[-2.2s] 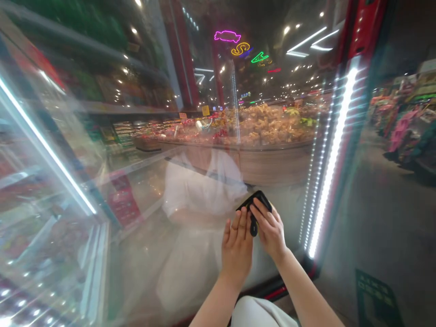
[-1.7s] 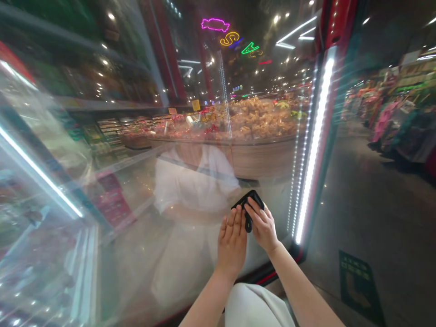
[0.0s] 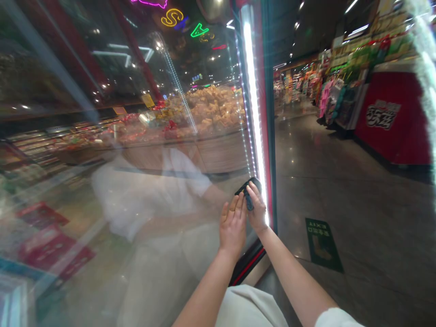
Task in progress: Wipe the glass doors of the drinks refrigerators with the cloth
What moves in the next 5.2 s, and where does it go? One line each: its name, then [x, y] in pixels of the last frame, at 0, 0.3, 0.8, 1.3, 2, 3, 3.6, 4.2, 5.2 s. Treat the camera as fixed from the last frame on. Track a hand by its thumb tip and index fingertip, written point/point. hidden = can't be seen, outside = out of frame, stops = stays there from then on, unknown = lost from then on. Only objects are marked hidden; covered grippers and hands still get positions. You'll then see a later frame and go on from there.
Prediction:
black and yellow cloth: [248, 193] [242, 194] [241, 188] [235, 189] [229, 204] [202, 221] [191, 237] [179, 250] [129, 286]
left hand: [239, 217]/[246, 198] [235, 218]/[241, 199] [234, 210]/[241, 193] [231, 213]/[234, 197] [228, 225]/[227, 211] [201, 238]/[198, 224] [193, 256]/[186, 243] [187, 266]/[172, 260] [142, 304]/[118, 303]
right hand: [248, 200]/[246, 186] [239, 203]/[241, 189] [240, 195]/[243, 181] [235, 197]/[233, 187] [234, 208]/[227, 201] [208, 227]/[200, 220] [199, 241]/[183, 243] [185, 257]/[166, 264] [129, 306]/[97, 318]

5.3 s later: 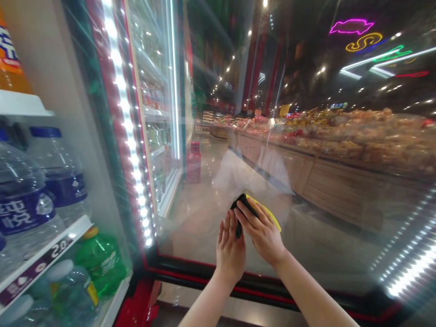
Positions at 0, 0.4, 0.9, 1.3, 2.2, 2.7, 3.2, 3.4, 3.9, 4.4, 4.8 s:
black and yellow cloth: [249, 213] [231, 192] [222, 185] [221, 194] [183, 178] [174, 171] [169, 169] [170, 191] [170, 200] [193, 214] [193, 212]
left hand: [241, 232]/[240, 213] [222, 216]/[220, 197] [216, 209]/[209, 190] [219, 217]/[210, 196] [182, 202]/[178, 182] [173, 194]/[169, 174] [167, 194]/[163, 174] [166, 217]/[163, 197] [167, 227]/[169, 207] [198, 240]/[195, 219] [194, 236]/[189, 216]
right hand: [247, 222]/[235, 209] [224, 205]/[214, 191] [212, 199]/[203, 183] [214, 206]/[203, 191] [170, 191]/[160, 177] [161, 181]/[146, 170] [156, 178]/[146, 171] [153, 206]/[144, 199] [154, 217]/[146, 210] [186, 234]/[176, 225] [186, 231]/[174, 224]

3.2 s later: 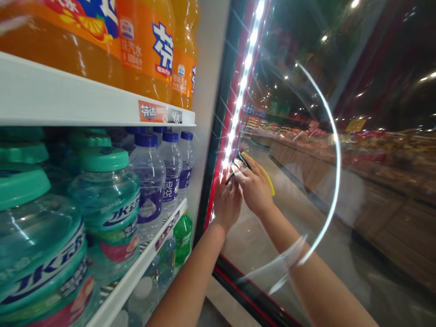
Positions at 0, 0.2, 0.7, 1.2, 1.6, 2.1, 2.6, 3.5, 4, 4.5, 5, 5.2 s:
black and yellow cloth: [247, 171] [240, 190] [237, 198] [258, 219] [260, 217] [233, 208] [252, 224] [265, 222] [310, 244] [319, 273] [329, 284] [386, 286]
left hand: [238, 192]/[239, 174] [231, 212]/[233, 194] [229, 220]/[233, 203] [255, 244]/[256, 223] [253, 239]/[254, 219] [226, 228]/[227, 210] [245, 246]/[246, 226] [254, 241]/[260, 224] [288, 266]/[300, 248] [294, 288]/[310, 273] [304, 297]/[320, 278] [342, 299]/[361, 283]
right hand: [237, 177]/[230, 169] [226, 199]/[220, 192] [224, 209]/[219, 201] [257, 237]/[247, 225] [257, 234]/[247, 223] [224, 220]/[218, 209] [245, 236]/[239, 224] [258, 234]/[251, 221] [309, 265]/[298, 249] [319, 293]/[306, 275] [332, 301]/[320, 282] [391, 310]/[371, 282]

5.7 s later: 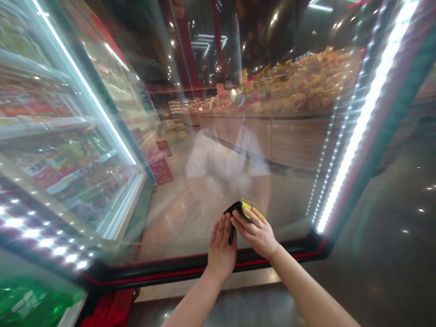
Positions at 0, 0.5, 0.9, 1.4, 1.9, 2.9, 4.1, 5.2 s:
black and yellow cloth: [240, 215] [246, 216] [254, 198] [279, 190] [298, 204] [281, 221] [241, 235] [208, 238]
left hand: [229, 236]/[234, 218] [235, 236]/[240, 218] [244, 223]/[251, 203] [267, 212]/[274, 195] [288, 225]/[296, 209] [266, 237]/[275, 221] [228, 254]/[237, 236] [204, 264]/[207, 245]
right hand: [241, 228]/[228, 221] [250, 226]/[238, 219] [254, 211]/[247, 199] [277, 202]/[278, 187] [295, 217]/[299, 203] [278, 233]/[277, 220] [248, 247]/[238, 232] [213, 249]/[201, 241]

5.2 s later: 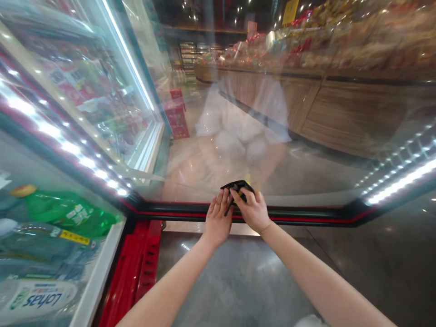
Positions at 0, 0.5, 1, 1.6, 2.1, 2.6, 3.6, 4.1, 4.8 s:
black and yellow cloth: [237, 191] [234, 186] [229, 193] [221, 189] [205, 202] [184, 200] [161, 189] [155, 185] [183, 209]
left hand: [230, 212]/[235, 197] [225, 207]/[229, 191] [223, 213]/[224, 197] [216, 209]/[217, 192] [203, 222]/[201, 202] [190, 219]/[179, 200] [172, 210]/[160, 193] [168, 206]/[157, 190] [189, 230]/[185, 213]
right hand: [241, 201]/[231, 191] [235, 197]/[224, 186] [229, 201]/[214, 194] [220, 198]/[208, 187] [208, 208]/[196, 201] [183, 207]/[171, 201] [162, 203]/[151, 195] [153, 200]/[145, 191] [186, 220]/[175, 217]

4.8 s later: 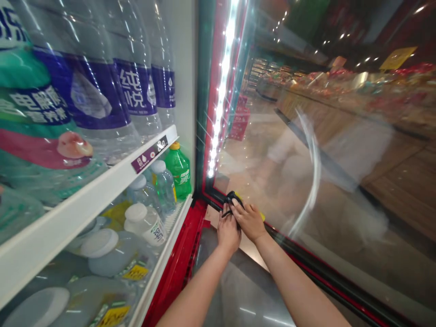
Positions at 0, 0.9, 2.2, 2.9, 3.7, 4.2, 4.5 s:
black and yellow cloth: [237, 203] [253, 208] [347, 262] [348, 258] [388, 274] [361, 266] [413, 298]
left hand: [236, 225]/[236, 207] [249, 230]/[252, 215] [310, 270]/[326, 259] [312, 263]/[331, 256] [350, 278]/[370, 268] [330, 268]/[348, 260] [369, 298]/[381, 284]
right hand: [239, 215]/[230, 207] [257, 222]/[246, 213] [345, 270]/[331, 259] [346, 265]/[338, 255] [386, 284]/[379, 267] [359, 271]/[352, 256] [407, 301]/[390, 283]

